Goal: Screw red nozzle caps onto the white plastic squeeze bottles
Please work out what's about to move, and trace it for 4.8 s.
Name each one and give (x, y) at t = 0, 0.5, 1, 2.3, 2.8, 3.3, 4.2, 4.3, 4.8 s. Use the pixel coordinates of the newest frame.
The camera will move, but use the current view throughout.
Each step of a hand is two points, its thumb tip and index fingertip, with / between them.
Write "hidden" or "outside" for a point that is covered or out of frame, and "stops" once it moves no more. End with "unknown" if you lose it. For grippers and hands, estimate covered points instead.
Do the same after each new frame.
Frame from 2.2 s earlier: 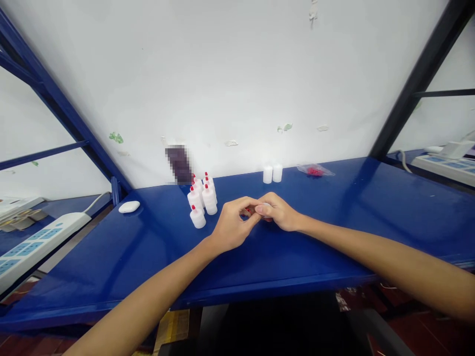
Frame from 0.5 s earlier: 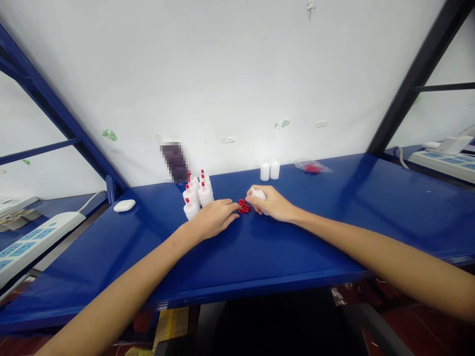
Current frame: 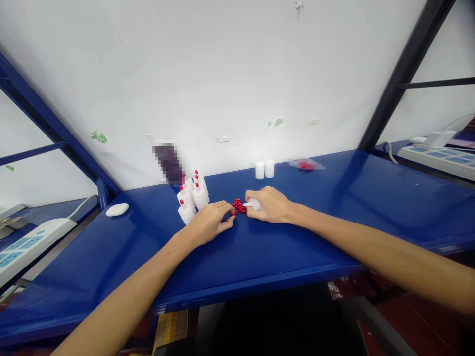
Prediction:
stack of white nozzle tops: (254, 205) (251, 209) (253, 213) (258, 204) (253, 207) (254, 209) (250, 214) (250, 216) (256, 206)
white nozzle top with red tip: hidden (249, 209) (251, 213) (185, 202) (184, 204) stops
white nozzle top with red tip: hidden hidden hidden hidden hidden hidden (247, 215) (247, 217) (232, 221)
left hand: (233, 218)/(235, 216) (240, 215)/(242, 213) (242, 219)/(246, 219) (186, 194)/(176, 203) (218, 211)/(213, 224) (238, 214)/(236, 222) (238, 218)/(241, 214) (237, 221)/(243, 215) (241, 227)/(247, 223)
right hand: (247, 209)/(248, 205) (245, 212)/(246, 208) (239, 218)/(252, 218) (245, 205)/(254, 211) (247, 212)/(245, 206) (244, 212)/(241, 209) (241, 219)/(247, 214) (239, 218)/(247, 217) (244, 226)/(251, 228)

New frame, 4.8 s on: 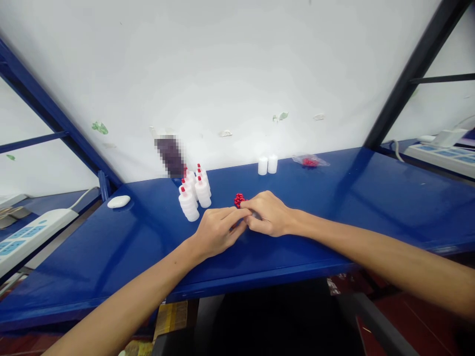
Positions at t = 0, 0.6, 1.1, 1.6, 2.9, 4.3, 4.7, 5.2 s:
stack of white nozzle tops: (258, 201) (265, 189) (256, 198) (259, 194) hidden (258, 190) (259, 193) hidden
white nozzle top with red tip: (235, 214) (217, 218) (207, 209) stops
white nozzle top with red tip: hidden hidden hidden (258, 194) (238, 203) hidden hidden hidden
left hand: (244, 222)/(250, 217) (217, 220)/(215, 206) (244, 231)/(245, 234) (243, 215)/(244, 206) (231, 202)/(228, 199) (234, 208)/(235, 209) (247, 216)/(245, 215) (257, 212)/(252, 214)
right hand: (246, 220)/(253, 223) (248, 195)/(253, 192) (250, 203)/(245, 200) (243, 204)/(244, 207) (242, 207)/(235, 187) (258, 201)/(249, 186) (257, 203)/(251, 201) (255, 214)/(242, 198)

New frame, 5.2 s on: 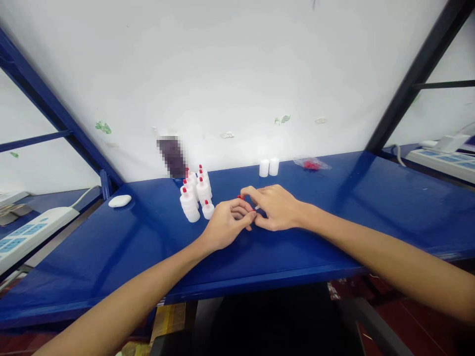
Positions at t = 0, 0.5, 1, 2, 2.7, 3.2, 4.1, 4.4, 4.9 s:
stack of white nozzle tops: (274, 166) (274, 166) (274, 166) (275, 166) (288, 179) (269, 186) (256, 206) (259, 205) (264, 204)
white nozzle top with red tip: hidden hidden (244, 204) (206, 203) stops
white nozzle top with red tip: hidden hidden hidden hidden hidden hidden (252, 203) (239, 196) (216, 183)
left hand: (258, 214)/(253, 216) (253, 209)/(253, 220) (239, 205)/(240, 205) (204, 199)/(203, 197) (238, 228)/(245, 226) (245, 210)/(243, 210) (246, 201)/(246, 199) (251, 208)/(253, 206) (215, 182)/(212, 180)
right hand: (256, 216)/(243, 200) (252, 214)/(240, 202) (250, 195)/(240, 182) (276, 151)/(270, 143) (280, 161)/(286, 167) (269, 164)/(265, 176) (246, 194)/(256, 212) (243, 202)/(260, 215) (247, 195)/(251, 206)

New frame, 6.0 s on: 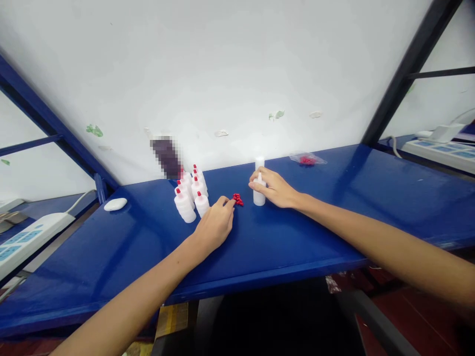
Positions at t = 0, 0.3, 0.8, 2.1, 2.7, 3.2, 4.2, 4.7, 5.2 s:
stack of white nozzle tops: (259, 193) (260, 195) (253, 208) (257, 201) (259, 193) (258, 195) (255, 200) (257, 208) (253, 214)
white nozzle top with red tip: hidden hidden (251, 208) (189, 197) (187, 196) (190, 197) (197, 200) stops
left hand: (233, 208)/(237, 204) (234, 209)/(239, 210) (245, 211)/(248, 208) (202, 191)/(204, 188) (199, 191)/(197, 191) (204, 196)/(207, 194) (240, 221)/(237, 219) (245, 218)/(245, 223) (241, 199)/(249, 220)
right hand: (250, 185)/(250, 186) (247, 189)/(248, 188) (248, 215)/(249, 214) (246, 190)/(249, 202) (246, 191)/(250, 199) (241, 206)/(242, 202) (242, 201)/(250, 206) (243, 195)/(252, 216) (238, 195)/(250, 221)

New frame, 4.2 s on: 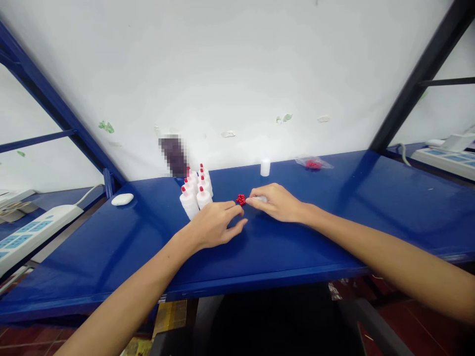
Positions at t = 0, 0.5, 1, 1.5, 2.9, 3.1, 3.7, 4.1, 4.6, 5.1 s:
stack of white nozzle tops: (260, 201) (263, 208) (259, 214) (257, 214) hidden hidden (254, 219) (252, 216) hidden hidden
white nozzle top with red tip: hidden hidden (253, 209) (252, 208) (186, 226) stops
left hand: (244, 221)/(241, 219) (250, 218)/(250, 223) (247, 199)/(254, 220) (248, 198)/(250, 214) (177, 227)/(177, 227) (209, 240)/(209, 242) (233, 229)/(230, 221) (231, 228)/(235, 221) (236, 237)/(249, 226) (239, 240)/(248, 229)
right hand: (247, 201)/(254, 207) (249, 195)/(257, 216) (244, 194)/(255, 221) (244, 193)/(253, 220) (248, 205)/(241, 204) (244, 208)/(242, 209) (230, 220)/(233, 224) (234, 223)/(246, 228) (234, 236)/(243, 237) (238, 238)/(227, 230)

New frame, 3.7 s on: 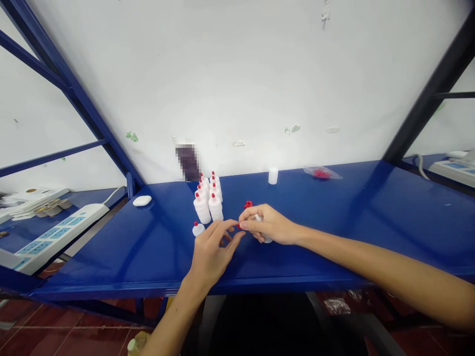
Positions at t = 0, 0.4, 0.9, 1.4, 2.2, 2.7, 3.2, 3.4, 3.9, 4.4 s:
white nozzle top with red tip: hidden (257, 222) hidden hidden (198, 226) (203, 225) stops
left hand: (241, 234)/(238, 226) (239, 233)/(244, 226) (244, 241)/(255, 232) (247, 244)/(255, 235) (200, 224)/(195, 226) (190, 223)/(188, 231) (232, 247)/(244, 248) (230, 250)/(243, 245) (241, 246)/(244, 244) (247, 248)/(249, 252)
right hand: (239, 225)/(241, 229) (242, 228)/(253, 234) (242, 240)/(250, 241) (246, 243)/(236, 235) (260, 207)/(255, 203) (256, 212)/(253, 212) (246, 227)/(249, 230) (240, 242)/(243, 245) (242, 249)/(237, 232) (249, 246)/(232, 235)

